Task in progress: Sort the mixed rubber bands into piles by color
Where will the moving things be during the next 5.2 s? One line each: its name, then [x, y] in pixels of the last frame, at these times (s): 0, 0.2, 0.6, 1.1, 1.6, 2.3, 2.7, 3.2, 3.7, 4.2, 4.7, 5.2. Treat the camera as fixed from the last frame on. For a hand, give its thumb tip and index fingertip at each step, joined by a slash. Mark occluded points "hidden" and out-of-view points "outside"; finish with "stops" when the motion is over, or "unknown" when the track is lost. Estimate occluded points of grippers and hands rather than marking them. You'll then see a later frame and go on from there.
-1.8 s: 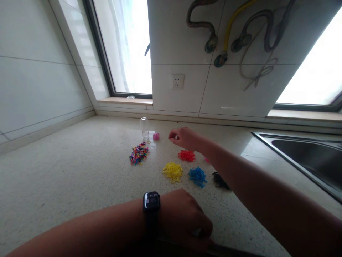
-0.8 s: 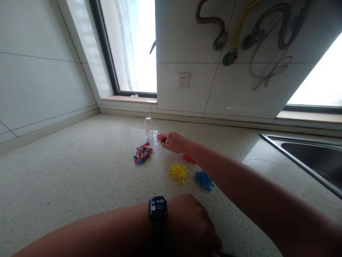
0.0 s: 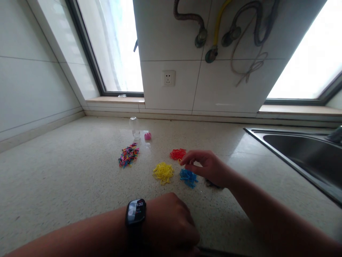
yellow rubber band: [181, 166] [182, 167] [182, 165] [165, 178] hidden hidden hidden hidden hidden hidden hidden hidden
left hand: [195, 256]/[181, 242] [195, 255]/[182, 242] [194, 256]/[181, 243] [196, 255]/[182, 242] [196, 256]/[182, 243] [195, 256]/[182, 243] [193, 247]/[177, 237] [151, 143]/[148, 147] [134, 143]/[133, 143] [136, 143]/[134, 143] stops
right hand: [185, 167]/[183, 165] [184, 171]/[186, 168] [184, 167]/[186, 165] [173, 179]/[165, 180] [167, 186]/[160, 187] [201, 151]/[192, 153] [217, 145]/[211, 144] [217, 147]/[211, 147] stops

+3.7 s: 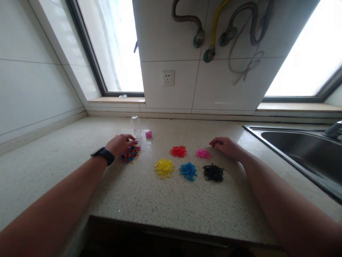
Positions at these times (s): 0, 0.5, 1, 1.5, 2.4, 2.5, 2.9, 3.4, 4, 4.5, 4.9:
pink rubber band: hidden hidden hidden hidden hidden hidden [143, 142] [166, 152] [200, 149] [206, 152] [206, 153]
left hand: [136, 141]/[135, 141] [137, 141]/[136, 142] [139, 140]/[138, 142] [139, 140]/[137, 142] [139, 141]/[137, 142] [139, 141]/[137, 142] [144, 139]/[144, 141] [166, 149]/[165, 151] [200, 149]/[199, 149] [206, 153]/[206, 153] [206, 154]/[207, 153]

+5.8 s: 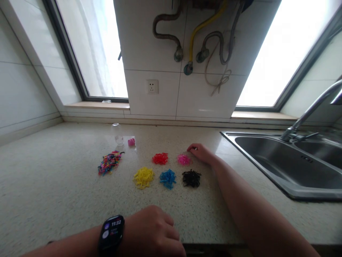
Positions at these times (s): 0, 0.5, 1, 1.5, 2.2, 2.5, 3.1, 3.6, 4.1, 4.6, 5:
black rubber band: [122, 153] [122, 153] [122, 153] [123, 152] [172, 154] [192, 156] [199, 175] hidden hidden hidden hidden
left hand: outside outside outside outside/[178, 256] outside/[176, 256] outside/[177, 256] outside outside [171, 248]/[175, 249] [113, 142]/[115, 140] [113, 151]/[112, 151]
right hand: [192, 150]/[188, 151] [191, 146]/[187, 144] [142, 148]/[138, 147] [125, 153]/[127, 151] [172, 152]/[172, 154] [191, 157]/[192, 158] [201, 177]/[200, 177] [196, 156]/[197, 160] [200, 149]/[201, 153] stops

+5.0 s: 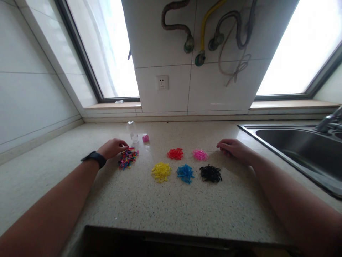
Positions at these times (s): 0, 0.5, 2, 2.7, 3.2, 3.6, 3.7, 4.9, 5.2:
red rubber band: hidden [128, 149] [166, 154] [166, 157] stops
left hand: [129, 148]/[128, 149] [129, 149]/[129, 149] [165, 155]/[164, 156] [162, 154]/[162, 156] [194, 230]/[197, 230] [197, 256]/outside outside outside/[201, 256] outside/[201, 255]
right hand: [217, 144]/[217, 149] [216, 144]/[217, 149] [213, 145]/[215, 149] [215, 145]/[215, 148] [216, 145]/[216, 149] [214, 146]/[215, 150] [214, 146]/[214, 149] [146, 153]/[138, 153] [145, 154]/[139, 153]

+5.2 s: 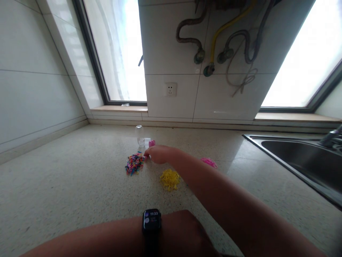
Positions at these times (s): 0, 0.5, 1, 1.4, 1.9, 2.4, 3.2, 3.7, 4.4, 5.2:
pink rubber band: [146, 156] [146, 158] [147, 158] [147, 158] [186, 145] [211, 159] hidden hidden hidden hidden
blue rubber band: [139, 153] [139, 153] [139, 153] [139, 153] [139, 153] [139, 153] [139, 153] [139, 153] [139, 153] [175, 163]
left hand: outside outside outside outside outside outside outside [167, 158]/[168, 159] [138, 151]/[137, 151] [172, 163]/[172, 162]

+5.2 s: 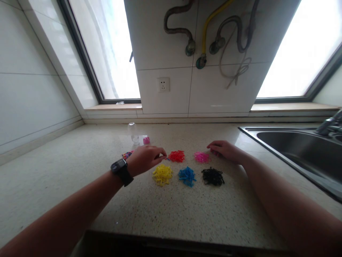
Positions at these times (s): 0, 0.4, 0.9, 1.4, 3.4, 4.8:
blue rubber band: [166, 158] [182, 176] [183, 179] hidden hidden hidden
left hand: [164, 158]/[164, 157] [178, 180]/[178, 181] [179, 183]/[178, 185] outside outside outside

